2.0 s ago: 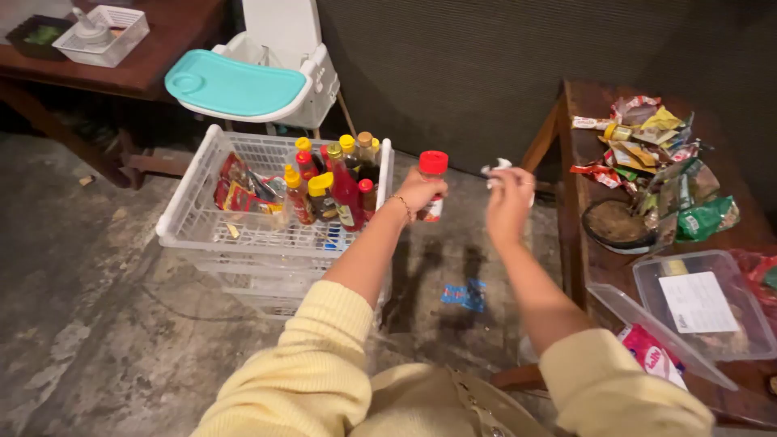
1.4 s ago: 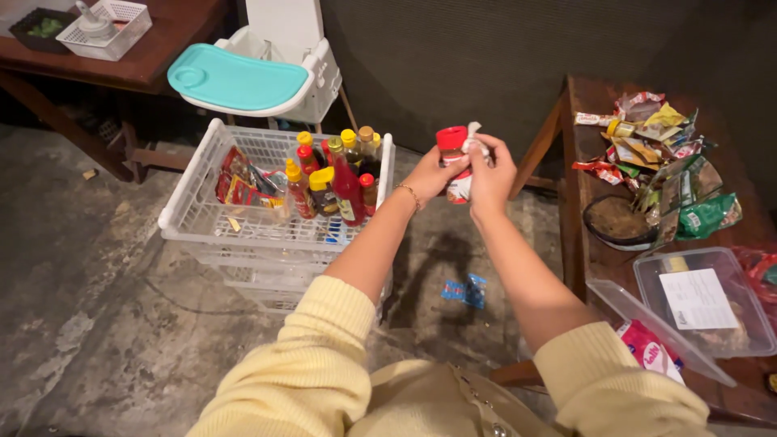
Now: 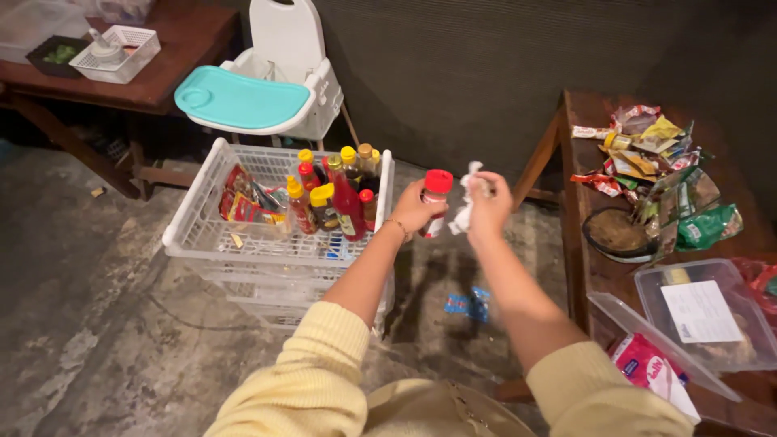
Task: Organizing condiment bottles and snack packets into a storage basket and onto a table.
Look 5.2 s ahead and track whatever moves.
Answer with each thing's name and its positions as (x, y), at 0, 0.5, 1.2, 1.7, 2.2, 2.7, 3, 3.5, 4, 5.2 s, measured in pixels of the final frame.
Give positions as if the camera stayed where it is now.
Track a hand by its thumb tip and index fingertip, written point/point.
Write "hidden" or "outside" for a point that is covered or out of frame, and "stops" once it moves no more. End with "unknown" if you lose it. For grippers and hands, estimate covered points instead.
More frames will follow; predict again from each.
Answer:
red-capped spice shaker: (435, 202) (424, 197) (438, 178) (443, 192) (442, 183) (401, 191) (371, 205) (330, 212) (330, 219) (313, 222)
crumpled white tissue: (466, 202) (455, 207) (450, 209) (458, 216) (460, 169) (441, 208) (409, 232) (365, 243) (354, 253) (365, 234)
left hand: (446, 207)/(445, 192) (434, 214)/(429, 183) (450, 162)/(436, 153) (442, 167)/(451, 160) (425, 152)/(431, 152) (400, 172)/(388, 163) (374, 204)/(355, 180) (339, 220)/(328, 200) (337, 224)/(334, 208) (324, 228)/(325, 211)
right hand: (467, 180)/(472, 173) (438, 193)/(433, 186) (453, 170)/(449, 164) (450, 175)/(443, 172) (450, 165)/(452, 162) (435, 179)/(432, 176) (384, 194)/(379, 192) (342, 227)/(340, 217) (336, 231)/(335, 225) (305, 228)/(327, 214)

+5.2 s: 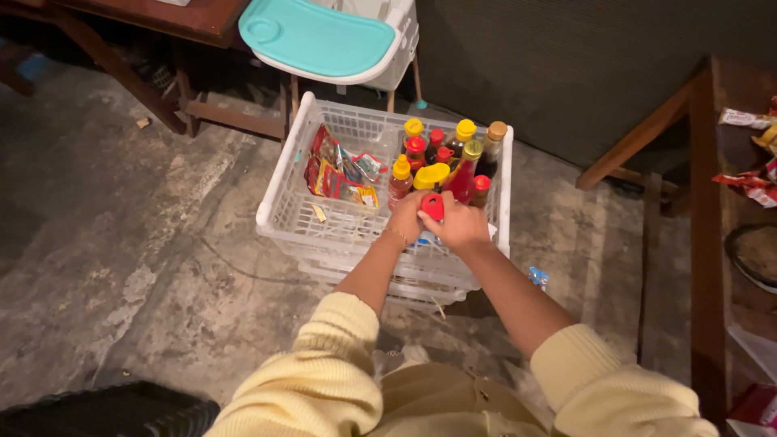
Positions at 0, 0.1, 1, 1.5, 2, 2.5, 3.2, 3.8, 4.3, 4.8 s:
crumpled white tissue: (489, 231) (488, 232) (494, 246) (489, 235) (483, 224) (598, 227) outside outside outside outside
left hand: (430, 212)/(435, 193) (430, 214)/(433, 194) (438, 218)/(426, 194) (436, 225)/(419, 209) (448, 222)/(418, 201) (498, 177)/(472, 166) outside outside outside outside
right hand: (419, 214)/(444, 200) (419, 213)/(443, 201) (422, 210)/(454, 213) (456, 223)/(468, 225) (477, 214)/(480, 209) (627, 194)/(629, 198) outside outside outside outside

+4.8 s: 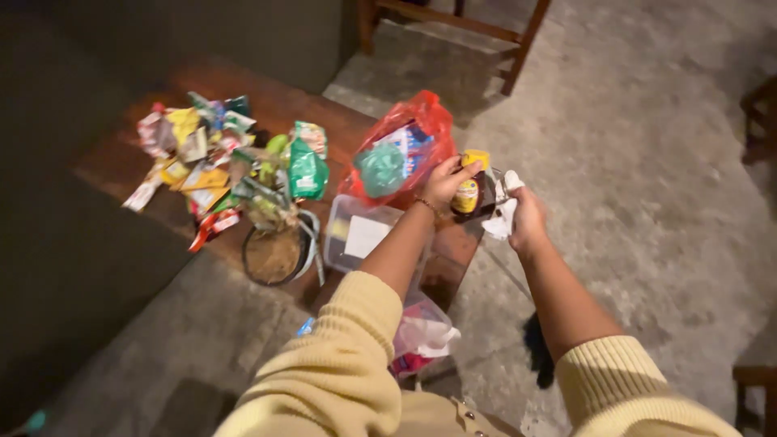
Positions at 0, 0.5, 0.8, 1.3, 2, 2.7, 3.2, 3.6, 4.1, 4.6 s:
crumpled white tissue: (504, 209) (436, 234) (388, 288) (267, 413) outside outside outside outside outside outside
dark squeeze bottle with yellow cap: (471, 186) (409, 227) (357, 291) outside outside outside outside outside outside outside
left hand: (476, 163)/(478, 159) (427, 232)/(404, 207) (381, 284)/(350, 266) (258, 417)/(216, 411) outside outside outside outside outside outside
right hand: (512, 191)/(504, 187) (428, 221)/(422, 209) (371, 268)/(365, 257) (235, 419)/(220, 412) outside outside outside outside outside outside

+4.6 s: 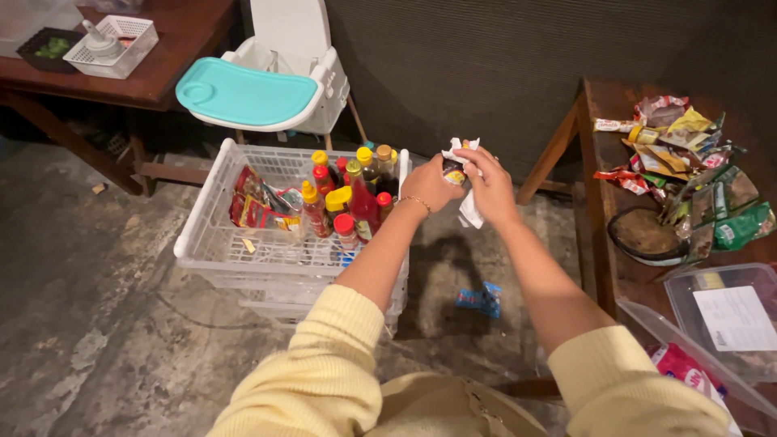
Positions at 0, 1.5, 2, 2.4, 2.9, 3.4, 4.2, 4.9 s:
crumpled white tissue: (467, 182) (472, 202) (461, 212) (463, 220) (493, 200) (478, 179) (467, 193) (461, 179)
dark squeeze bottle with yellow cap: (453, 172) (448, 167) (440, 162) (444, 159) (446, 157) (449, 163) (441, 179) (446, 164)
left hand: (462, 192)/(446, 169) (434, 140)/(456, 145) (438, 136)/(445, 150) (443, 136)/(437, 144) (444, 132)/(444, 132) (468, 168)/(455, 145) (459, 191)/(447, 164) (458, 177)/(449, 149)
right hand: (467, 166)/(459, 151) (460, 151)/(453, 139) (451, 172)/(446, 156) (445, 181)/(439, 170) (510, 173)/(498, 167) (481, 157)/(485, 136) (454, 172)/(455, 165) (463, 151)/(459, 143)

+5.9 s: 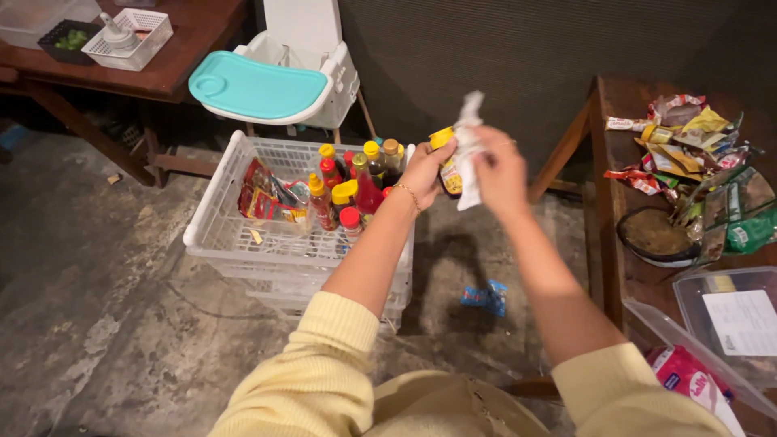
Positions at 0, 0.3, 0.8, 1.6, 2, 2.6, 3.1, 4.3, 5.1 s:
crumpled white tissue: (467, 152) (455, 208) (454, 178) (479, 170) (459, 209) (422, 204) (342, 238) (370, 235) (584, 238)
dark squeeze bottle with yellow cap: (449, 163) (424, 164) (423, 179) (436, 181) (431, 162) (336, 206) (311, 227) hidden (336, 218)
left hand: (450, 137)/(454, 141) (427, 138)/(414, 140) (431, 158)/(421, 154) (440, 161)/(426, 161) (439, 140)/(428, 141) (344, 194)/(327, 181) (320, 226)/(305, 206) (326, 198)/(304, 182) (541, 201)/(544, 177)
right hand: (480, 155)/(478, 124) (460, 201)/(456, 186) (442, 206)/(438, 190) (484, 161)/(477, 152) (463, 201)/(463, 187) (425, 198)/(426, 185) (338, 224)/(338, 215) (367, 213)/(367, 203) (604, 216)/(610, 207)

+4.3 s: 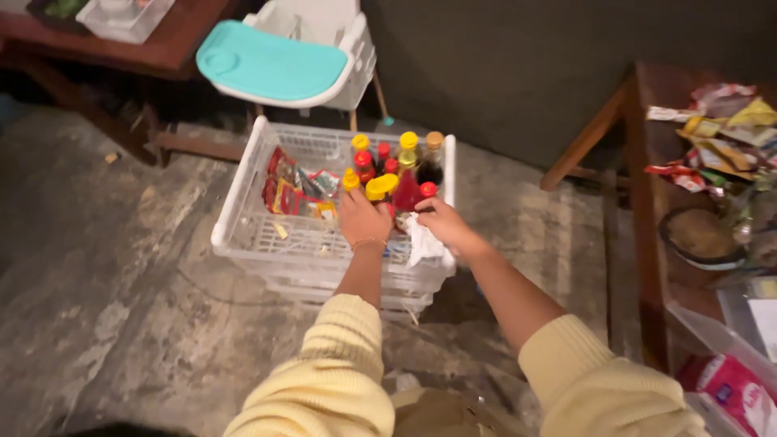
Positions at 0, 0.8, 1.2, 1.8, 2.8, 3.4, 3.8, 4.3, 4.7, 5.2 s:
crumpled white tissue: (420, 240) (652, 253) outside outside outside outside outside outside outside (612, 177)
clear plastic container lid: (725, 346) (725, 346) (725, 346) outside outside stops
small pale jar with yellow lid: hidden hidden hidden hidden hidden outside outside outside (762, 193) (599, 154)
left hand: (379, 203)/(357, 187) (614, 215)/(618, 190) (701, 328)/(725, 283) outside outside/(774, 267) (772, 266)/outside outside outside (745, 196)/outside (579, 156)/(606, 153)
right hand: (417, 218)/(416, 207) (678, 233)/(681, 222) outside outside outside outside outside outside outside (638, 203)/(635, 188)

